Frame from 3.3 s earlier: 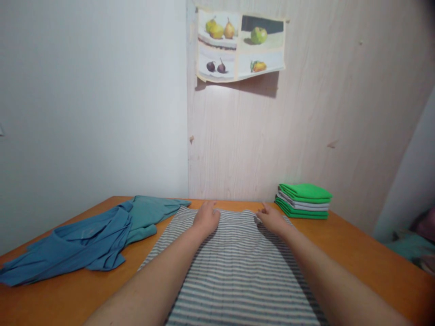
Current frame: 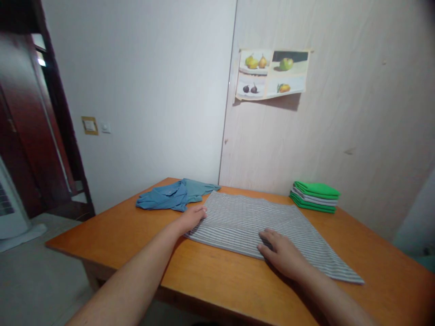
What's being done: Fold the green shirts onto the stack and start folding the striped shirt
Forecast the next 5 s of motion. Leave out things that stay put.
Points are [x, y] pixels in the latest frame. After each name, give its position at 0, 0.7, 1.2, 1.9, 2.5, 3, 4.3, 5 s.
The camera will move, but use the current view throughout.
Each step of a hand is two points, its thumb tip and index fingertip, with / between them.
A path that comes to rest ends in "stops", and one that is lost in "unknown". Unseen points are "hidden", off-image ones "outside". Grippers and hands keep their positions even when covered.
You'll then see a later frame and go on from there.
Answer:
right hand: [260, 245]/[260, 235] [214, 241]/[216, 246] [200, 241]/[196, 242] [187, 249]/[184, 246] [213, 225]/[210, 217] [254, 231]/[261, 223] unknown

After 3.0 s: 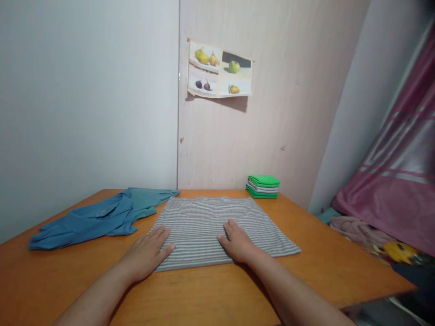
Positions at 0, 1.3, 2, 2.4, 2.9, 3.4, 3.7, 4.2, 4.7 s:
grey and white striped shirt: [212, 225] hidden [217, 225] [215, 225] [238, 212] [231, 209] [229, 216] [231, 222] [218, 160]
left hand: [173, 247]/[169, 231] [177, 243]/[171, 231] [289, 254]/[275, 237] [269, 228]/[268, 229] [258, 190]/[257, 192] [242, 144]/[239, 144] [213, 136]/[211, 135] [189, 150]/[189, 149] [175, 130]/[175, 132]

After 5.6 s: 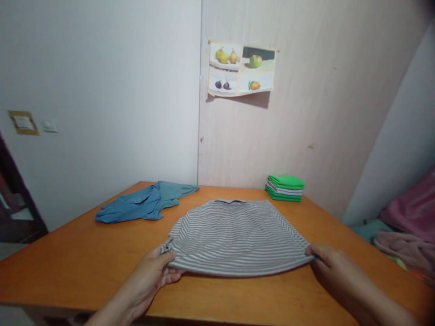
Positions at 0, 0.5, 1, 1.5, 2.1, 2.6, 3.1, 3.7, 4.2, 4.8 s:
grey and white striped shirt: [238, 235] [233, 238] [243, 231] [254, 224] [236, 230] [238, 230] [240, 228] [243, 230] [231, 240] [231, 240]
left hand: [182, 253]/[182, 249] [173, 239]/[176, 240] [185, 234]/[191, 235] [200, 227]/[196, 218] [197, 191]/[194, 195] [190, 209]/[188, 206] [204, 208]/[197, 211] [183, 209]/[184, 211] [202, 223]/[197, 218] [206, 232]/[198, 219]
right hand: [315, 262]/[309, 263] [272, 233]/[274, 239] [185, 248]/[182, 240] [218, 221]/[216, 210] [191, 258]/[182, 247] [197, 234]/[195, 240] [204, 225]/[203, 233] [218, 216]/[217, 220] [218, 219]/[218, 228] [253, 220]/[251, 220]

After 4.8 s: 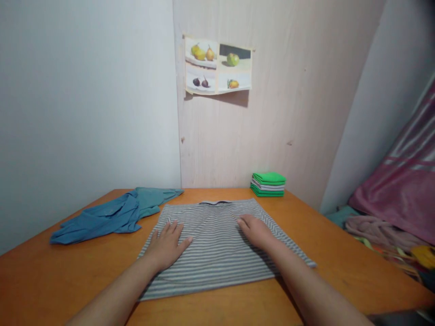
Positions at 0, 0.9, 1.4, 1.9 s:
left hand: [192, 239]/[183, 226] [187, 239]/[181, 232] [216, 214]/[210, 204] [216, 220]/[211, 211]
right hand: [239, 221]/[238, 221] [261, 233]/[263, 226] [235, 218]/[239, 208] [226, 210]/[230, 203]

